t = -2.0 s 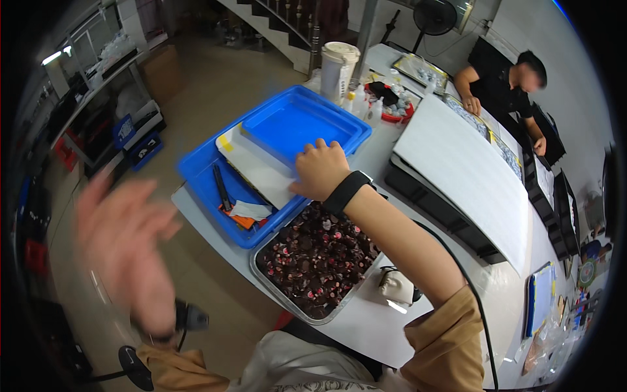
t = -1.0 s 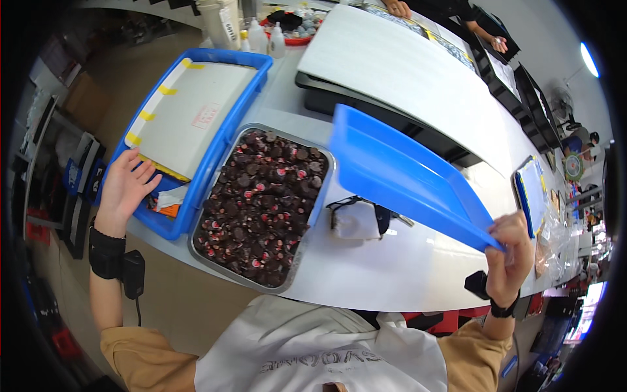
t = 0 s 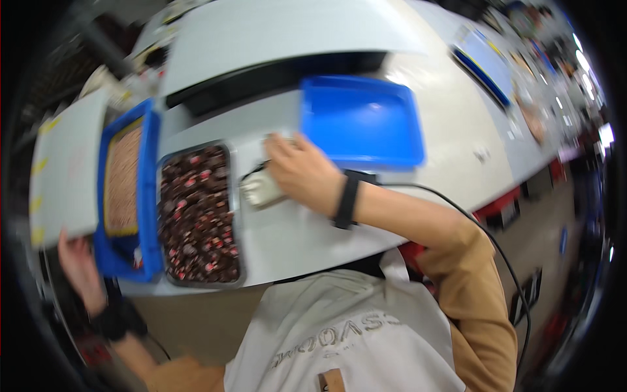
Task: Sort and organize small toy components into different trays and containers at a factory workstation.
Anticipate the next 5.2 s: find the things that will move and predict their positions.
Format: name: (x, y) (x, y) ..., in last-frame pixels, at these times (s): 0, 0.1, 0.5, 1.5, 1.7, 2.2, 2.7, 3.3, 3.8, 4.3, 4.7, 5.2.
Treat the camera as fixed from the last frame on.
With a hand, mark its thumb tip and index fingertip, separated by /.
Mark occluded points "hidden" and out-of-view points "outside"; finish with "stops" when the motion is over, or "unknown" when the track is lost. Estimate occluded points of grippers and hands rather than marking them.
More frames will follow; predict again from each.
small blue plastic tray: (361, 122) (361, 122) (361, 122) (361, 122) (361, 122) (361, 122) (361, 122) (361, 122) (361, 122) (361, 122) (361, 122) (344, 111)
white cardboard with yellow tape: (69, 167) (54, 186) (230, 196) (274, 174) (270, 176) (360, 164) (493, 146) (498, 155) (466, 60) (388, 12) (541, 170) (536, 236)
small white pouch with keys: (263, 187) (254, 206) (496, 251) (449, 232) (467, 230) hidden hidden hidden hidden hidden hidden hidden
large white foam sheet: (284, 34) (284, 34) (284, 34) (284, 34) (284, 34) (284, 34) (284, 34) (284, 34) (278, 33) (273, 47) (409, 156) (406, 213)
left hand: (67, 231)/(70, 220) (61, 280)/(58, 261) (190, 310)/(188, 276) (251, 277)/(252, 276) (255, 278)/(256, 276) (326, 305)/(320, 266) (106, 264)/(95, 252) (97, 231)/(80, 222) (158, 86)/(151, 96) (158, 76)/(158, 86) (255, 198)/(259, 159) (299, 165)/(302, 158)
right hand: (289, 178)/(281, 164) (282, 193)/(282, 184) (486, 274)/(491, 251) (457, 243)/(470, 235) (482, 216)/(490, 208) (423, 228)/(430, 192) (507, 187)/(504, 169) (507, 195)/(497, 180) (485, 101)/(470, 92) (433, 25)/(425, 26) (561, 195)/(556, 183) (551, 266)/(551, 250)

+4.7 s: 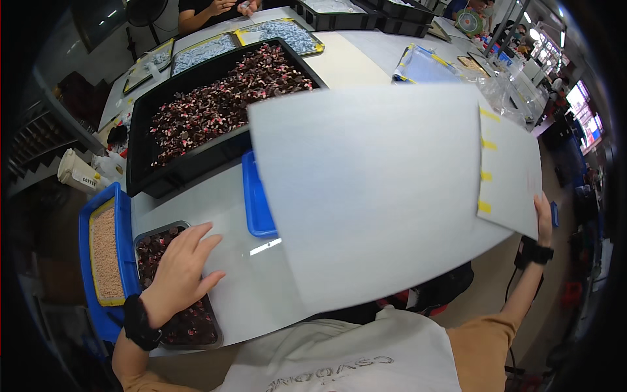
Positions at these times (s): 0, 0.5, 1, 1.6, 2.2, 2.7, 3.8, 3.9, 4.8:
small blue plastic tray: (257, 196) (293, 177) (230, 178) (139, 98) (200, 106) (193, 122) stops
white cardboard with yellow tape: (509, 174) (528, 240) (533, 240) (465, 218) (436, 194) (436, 194) (444, 200) (444, 200) (428, 202)
large white foam sheet: (377, 191) (387, 248) (371, 234) (303, 226) (287, 215) (280, 223) (302, 219) (301, 219) (284, 230)
metal tray of dark brown and pink parts: (176, 286) (176, 286) (176, 286) (176, 286) (176, 286) (176, 286) (176, 286) (176, 286) (162, 292)
left hand: (221, 272)/(218, 240) (258, 235)/(258, 229) (197, 263)/(188, 260) (110, 155)/(105, 153) (163, 143)/(159, 138) (151, 251)/(138, 217) (194, 354)/(204, 348) (195, 354)/(205, 349) (211, 369)/(210, 359)
right hand: (535, 193)/(528, 182) (537, 266)/(535, 249) (534, 266)/(533, 252) (462, 243)/(463, 233) (442, 220)/(441, 211) (446, 221)/(445, 212) (459, 226)/(459, 217) (459, 226)/(458, 217) (453, 224)/(453, 216)

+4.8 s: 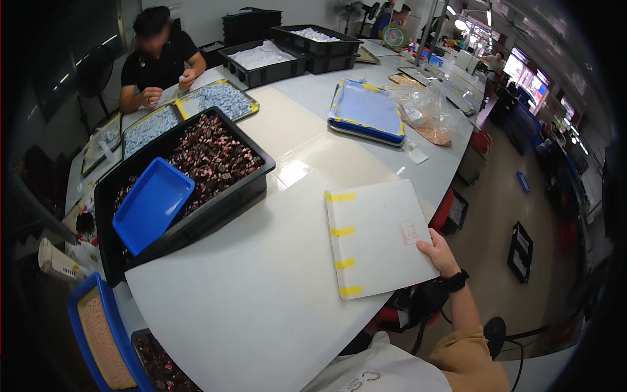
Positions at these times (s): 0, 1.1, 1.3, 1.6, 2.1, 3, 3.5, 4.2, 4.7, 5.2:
white cardboard with yellow tape: (379, 238) (415, 216) (393, 229) (403, 224) (386, 163) (370, 177) stops
large white foam sheet: (260, 289) (292, 296) (283, 316) (276, 322) (287, 311) (279, 317) (279, 345) (231, 283) (272, 285) (269, 281)
metal tray of dark brown and pink parts: (164, 367) outside outside outside outside outside outside outside outside (168, 359)
right hand: (418, 241)/(416, 233) (455, 222)/(448, 212) (434, 227)/(426, 218) (447, 223)/(437, 217) (427, 163)/(417, 163) (395, 285)/(371, 283) (426, 201)/(438, 179) (334, 166)/(336, 165) (331, 280)/(306, 241) (346, 330)/(326, 331)

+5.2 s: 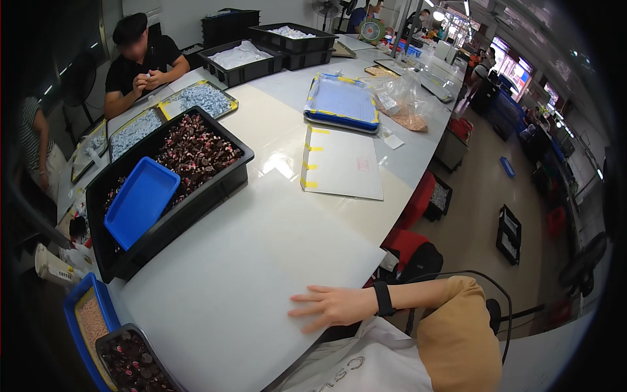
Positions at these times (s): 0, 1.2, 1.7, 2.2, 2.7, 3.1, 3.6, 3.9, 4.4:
large white foam sheet: (240, 279) (247, 267) (247, 271) (249, 270) (233, 271) (259, 256) stops
metal tray of dark brown and pink parts: (137, 365) (162, 358) (171, 367) (189, 367) (187, 370) (164, 329) (165, 320) stops
left hand: outside outside outside outside outside outside/(201, 377) (201, 384)/(195, 368) (201, 386)/(196, 371) (199, 388)/(195, 374)
right hand: (328, 327)/(306, 329) (318, 330)/(286, 311) (316, 336)/(283, 315) (328, 330)/(297, 323) (318, 325)/(284, 316) (307, 345)/(276, 323) (336, 306)/(318, 281) (336, 306)/(320, 283) (334, 309)/(320, 290)

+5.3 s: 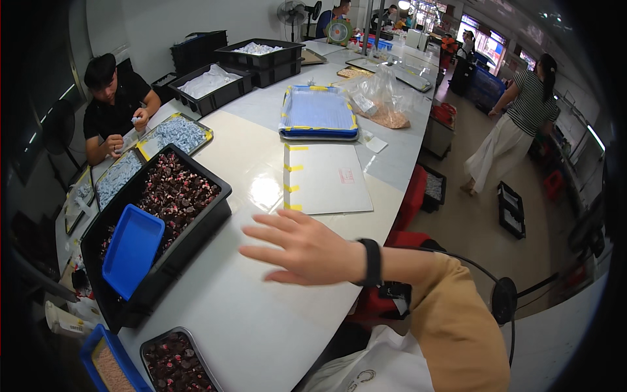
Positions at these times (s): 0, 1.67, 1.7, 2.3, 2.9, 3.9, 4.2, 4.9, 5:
white cardboard with yellow tape: (326, 178) (326, 178) (326, 178) (326, 178) (326, 178) (331, 172) (322, 172) (297, 257) (298, 260)
metal tray of dark brown and pink parts: hidden (179, 366) (178, 364) (182, 372) (189, 385) (205, 377) stops
right hand: (273, 276)/(249, 246) (344, 322)/(314, 310) (347, 320)/(319, 307) (351, 312)/(337, 297) (342, 318)/(328, 296) (291, 199)/(303, 195) (298, 202)/(315, 201) (339, 311)/(344, 309) (336, 316)/(342, 315)

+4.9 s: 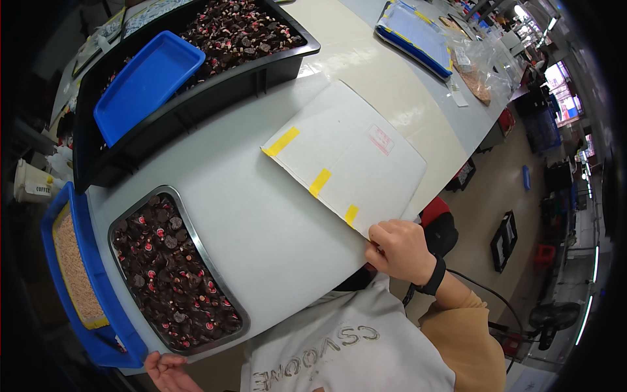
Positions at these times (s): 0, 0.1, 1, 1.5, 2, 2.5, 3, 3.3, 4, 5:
white cardboard with yellow tape: (348, 160) (348, 163) (365, 163) (371, 166) (365, 161) (360, 163) (357, 168) (359, 169) hidden (321, 194)
yellow-rimmed tray of beige parts: (77, 268) (77, 268) (77, 268) (77, 268) (77, 268) (73, 280) (71, 287) (50, 315) (295, 143) (361, 112)
left hand: (163, 371)/(155, 348) (165, 368)/(157, 346) (141, 389)/(118, 360) (150, 349)/(118, 348) (108, 366)/(92, 362) (88, 329)/(92, 319) (88, 328)/(87, 322) (80, 363)/(72, 346) (202, 314)/(211, 252) (80, 306)/(82, 306)
right hand: (373, 244)/(381, 244) (367, 249)/(376, 250) (357, 246)/(374, 247) (381, 235)/(390, 239) (403, 216)/(397, 225) (392, 231)/(386, 232) (382, 248)/(374, 243) (371, 258)/(362, 254) (387, 224)/(363, 180) (411, 144)/(391, 134)

